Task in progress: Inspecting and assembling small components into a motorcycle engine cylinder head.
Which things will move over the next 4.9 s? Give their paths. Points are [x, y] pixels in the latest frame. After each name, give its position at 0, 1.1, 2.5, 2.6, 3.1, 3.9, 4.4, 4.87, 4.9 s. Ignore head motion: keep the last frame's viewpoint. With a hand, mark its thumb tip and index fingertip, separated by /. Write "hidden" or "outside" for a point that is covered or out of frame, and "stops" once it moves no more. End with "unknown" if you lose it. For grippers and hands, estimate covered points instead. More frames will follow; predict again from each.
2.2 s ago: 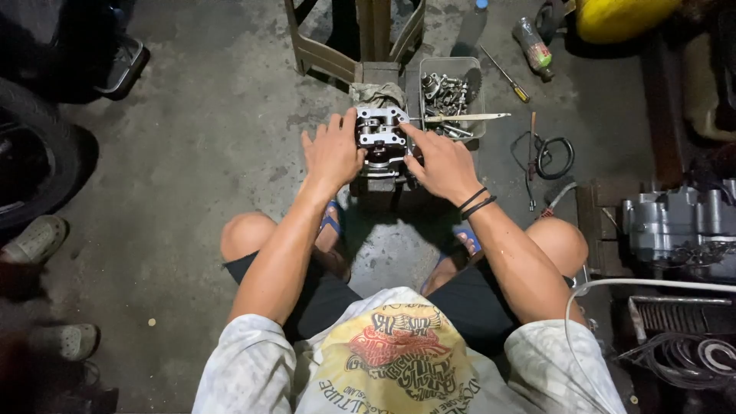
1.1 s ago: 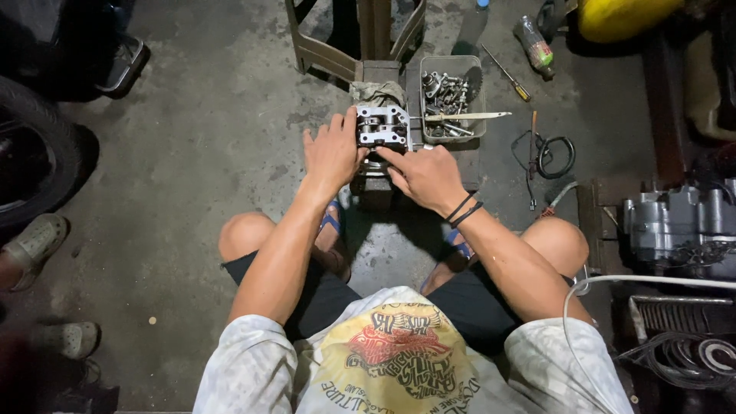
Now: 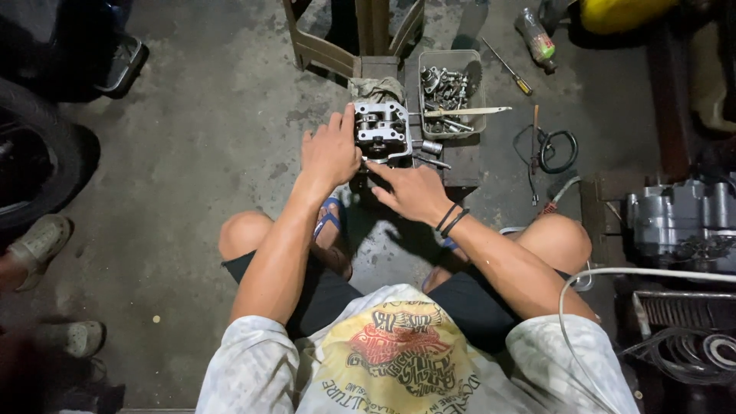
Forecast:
left hand: [356, 149]/[349, 106] [354, 148]/[347, 107] [374, 177]/[366, 148] [370, 177]/[366, 150] [371, 176]/[364, 153] [372, 176]/[363, 152] [373, 177]/[362, 149] [371, 176]/[366, 153] [371, 175]/[367, 154]
right hand: [375, 191]/[368, 165] [387, 178]/[380, 149] stops

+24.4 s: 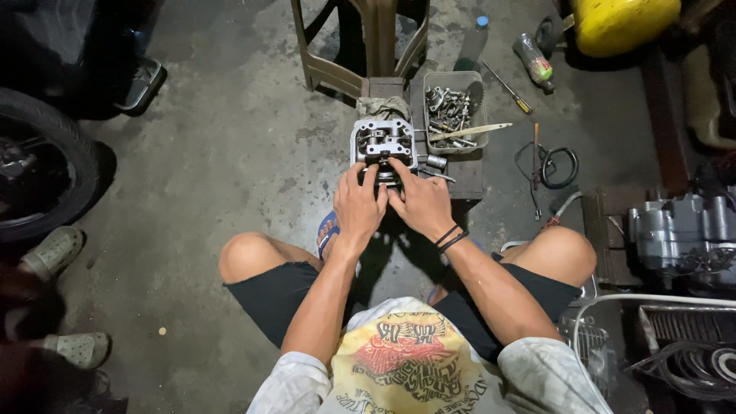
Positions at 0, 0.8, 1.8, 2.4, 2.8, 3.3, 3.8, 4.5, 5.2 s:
left hand: [382, 187]/[375, 167] [383, 187]/[373, 162] [381, 185]/[375, 164] [383, 186]/[376, 162] [384, 188]/[376, 161] [382, 186]/[376, 162] [385, 189]/[374, 164] [387, 192]/[376, 167] [501, 332]/[529, 299]

